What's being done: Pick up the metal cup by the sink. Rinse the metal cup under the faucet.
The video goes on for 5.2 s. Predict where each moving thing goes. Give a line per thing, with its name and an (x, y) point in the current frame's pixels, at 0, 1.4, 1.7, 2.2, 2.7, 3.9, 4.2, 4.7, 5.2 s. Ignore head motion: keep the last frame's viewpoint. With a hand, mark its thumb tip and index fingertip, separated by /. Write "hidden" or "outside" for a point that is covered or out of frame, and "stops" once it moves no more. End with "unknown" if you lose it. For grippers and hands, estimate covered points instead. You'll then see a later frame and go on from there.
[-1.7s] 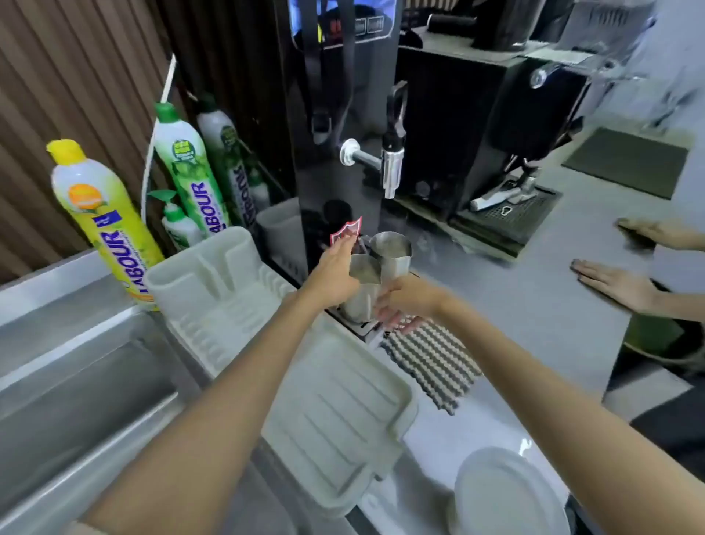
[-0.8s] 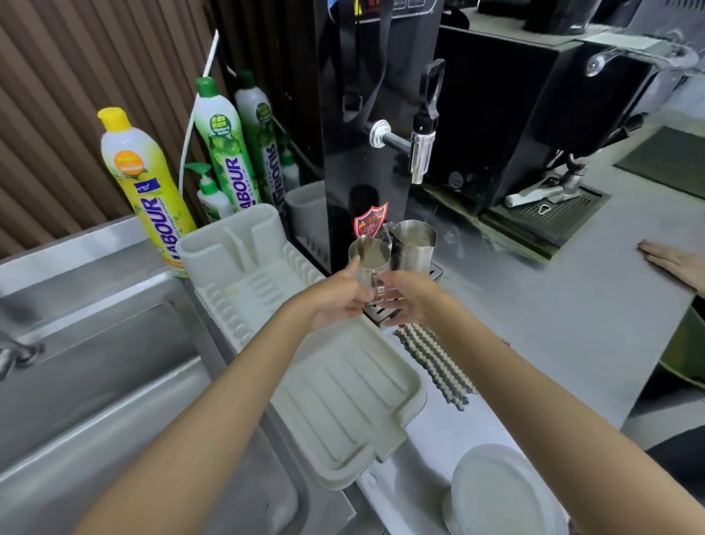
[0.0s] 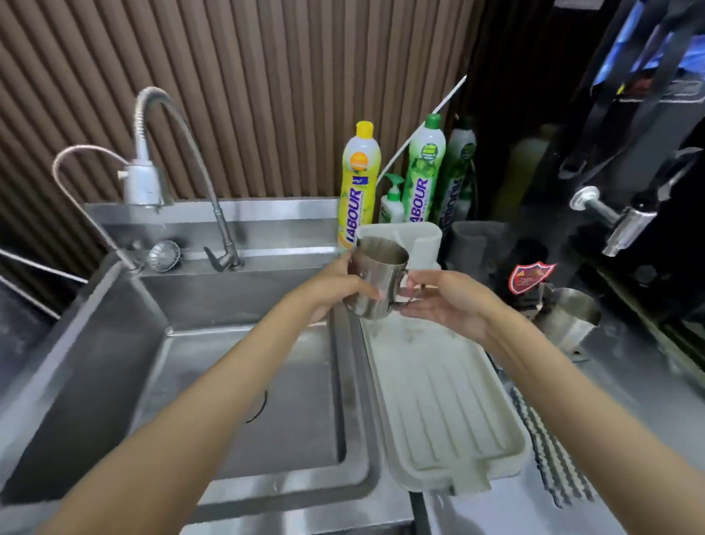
stainless steel cup with handle: (376, 277) (245, 253) (238, 251) (217, 249) (184, 279) (162, 237) (164, 264) (157, 236) (182, 252)
metal faucet lever: (214, 259) (205, 258) (195, 253) (176, 243) stops
left hand: (386, 301)/(373, 260) (211, 255)/(218, 266) (213, 264)/(215, 270) (187, 267)/(193, 247) (205, 278)/(172, 258) (184, 255)/(144, 214) (188, 253)/(151, 237) (182, 254)/(137, 208) (191, 251)/(183, 250)
right hand: (407, 279)/(407, 284) (264, 252)/(267, 258) (260, 251)/(261, 258) (241, 249)/(245, 257) (210, 255)/(214, 263) (193, 244)/(198, 247) (195, 237)/(200, 249) (187, 243)/(192, 248) (193, 221)/(209, 230)

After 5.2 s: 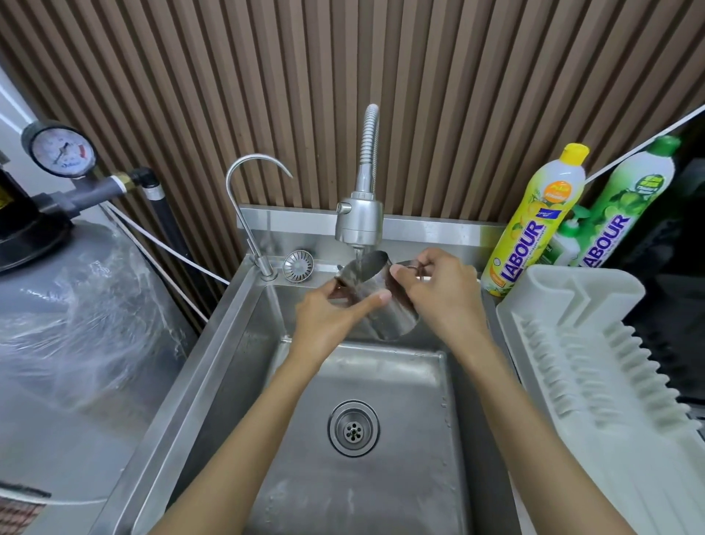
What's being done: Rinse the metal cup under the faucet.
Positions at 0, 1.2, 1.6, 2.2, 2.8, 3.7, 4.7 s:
stainless steel cup with handle: (378, 295) (349, 272) (357, 312) (350, 268) (374, 287) (383, 289) (364, 265)
left hand: (387, 295)/(369, 288) (369, 293)/(330, 237) (381, 284)/(344, 302) (369, 291)/(330, 227) (393, 302)/(366, 278) (389, 295)/(376, 281) (385, 289)/(358, 255)
right hand: (394, 261)/(409, 272) (380, 288)/(391, 292) (384, 275)/(396, 288) (375, 288)/(385, 294) (388, 270)/(405, 279) (396, 259)/(407, 271) (399, 261)/(407, 270)

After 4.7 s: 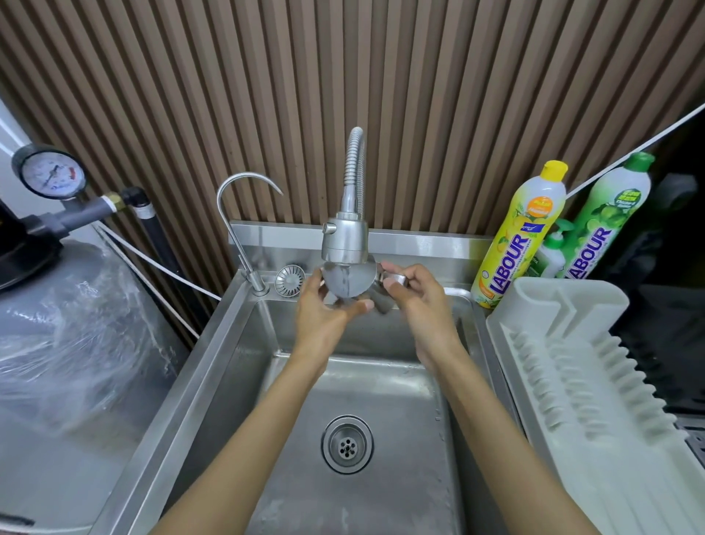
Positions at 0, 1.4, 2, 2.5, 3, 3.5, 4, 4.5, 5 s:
stainless steel cup with handle: (351, 282) (333, 308) (393, 301) (394, 286) (340, 289) (364, 315) (336, 304) (346, 285) (358, 324)
left hand: (373, 306)/(346, 272) (366, 284)/(334, 272) (351, 349)/(359, 344) (371, 349)/(371, 331) (357, 309)/(322, 253) (382, 326)/(352, 301) (371, 310)/(311, 259) (372, 309)/(340, 261) (374, 307)/(348, 305)
right hand: (386, 278)/(393, 287) (370, 280)/(377, 294) (382, 304)/(374, 297) (385, 309)/(372, 293) (366, 295)/(377, 307) (376, 301)/(393, 312) (368, 304)/(371, 317) (377, 288)/(393, 299) (380, 287)/(394, 304)

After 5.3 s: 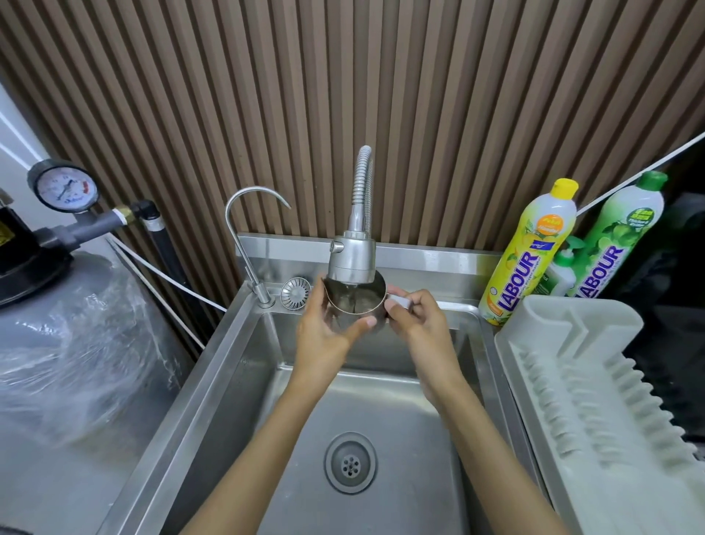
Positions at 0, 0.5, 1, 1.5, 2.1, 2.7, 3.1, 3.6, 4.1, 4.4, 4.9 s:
stainless steel cup with handle: (355, 301) (361, 347) (341, 307) (352, 304) (368, 343) (333, 332) (360, 307) (343, 343) (340, 297) (333, 340) (342, 298)
left hand: (379, 320)/(346, 275) (374, 333)/(348, 326) (373, 321)/(328, 270) (380, 332)/(353, 291) (378, 329)/(358, 324) (373, 318)/(314, 290) (384, 329)/(361, 300) (376, 314)/(325, 315) (370, 322)/(336, 273) (371, 314)/(321, 305) (374, 324)/(339, 282)
right hand: (386, 301)/(397, 313) (382, 309)/(398, 325) (375, 310)/(378, 322) (383, 304)/(400, 316) (382, 305)/(400, 322) (369, 316)/(372, 328) (384, 300)/(399, 311) (373, 310)/(387, 325) (370, 307)/(387, 317) (366, 312)/(378, 328) (370, 304)/(389, 312)

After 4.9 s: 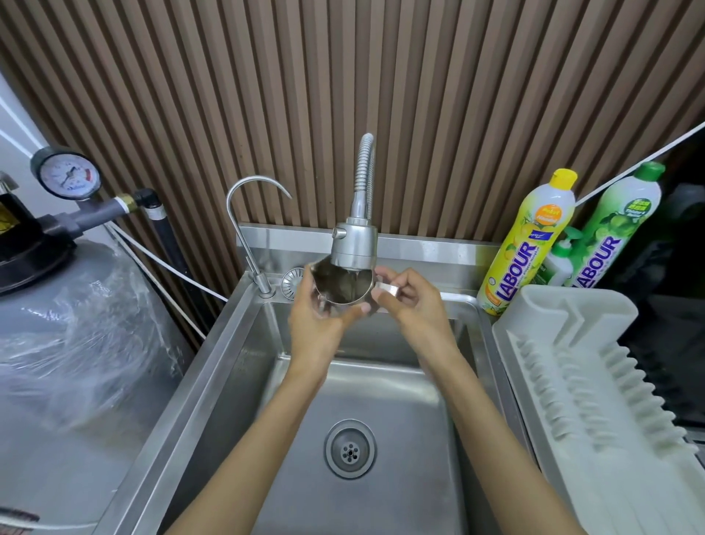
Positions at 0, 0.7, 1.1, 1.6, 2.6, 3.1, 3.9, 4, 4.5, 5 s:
stainless steel cup with handle: (344, 285) (364, 309) (371, 305) (358, 301) (348, 290) (356, 341) (364, 326) (374, 313) (340, 321) (347, 284)
left hand: (375, 309)/(341, 269) (361, 354)/(359, 337) (343, 358)/(347, 346) (368, 337)/(324, 292) (381, 317)/(343, 270) (383, 317)/(338, 309) (383, 308)/(346, 300) (388, 318)/(357, 299) (377, 315)/(323, 281) (372, 308)/(338, 258)
right hand: (372, 290)/(390, 297) (370, 298)/(372, 293) (359, 357)/(346, 333) (384, 308)/(393, 309) (382, 295)/(392, 304) (381, 305)/(396, 319) (388, 288)/(401, 304) (388, 284)/(401, 297) (371, 308)/(375, 322) (376, 293)/(390, 302)

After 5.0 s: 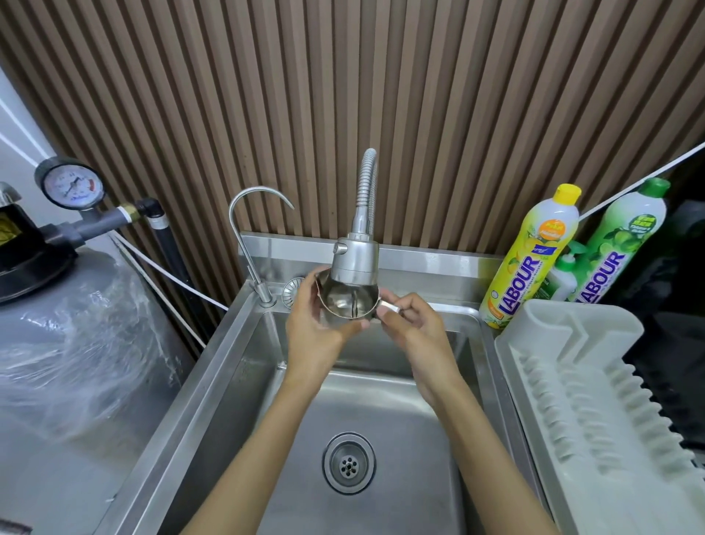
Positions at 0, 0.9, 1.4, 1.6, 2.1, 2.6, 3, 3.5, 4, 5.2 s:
stainless steel cup with handle: (347, 299) (343, 308) (357, 303) (343, 299) (372, 335) (339, 333) (366, 318) (343, 349) (346, 301) (339, 339)
left hand: (373, 324)/(339, 272) (377, 320)/(332, 277) (382, 336)/(359, 298) (373, 323)/(328, 268) (385, 340)/(370, 326) (375, 327)/(323, 298) (373, 345)/(366, 316) (375, 321)/(330, 312) (377, 319)/(342, 278) (369, 306)/(332, 314)
right hand: (377, 308)/(391, 318) (372, 318)/(375, 329) (385, 301)/(396, 306) (377, 309)/(385, 320) (382, 309)/(399, 321) (371, 325)/(371, 339) (383, 309)/(396, 317) (373, 321)/(383, 335) (379, 308)/(391, 317) (373, 306)/(387, 323)

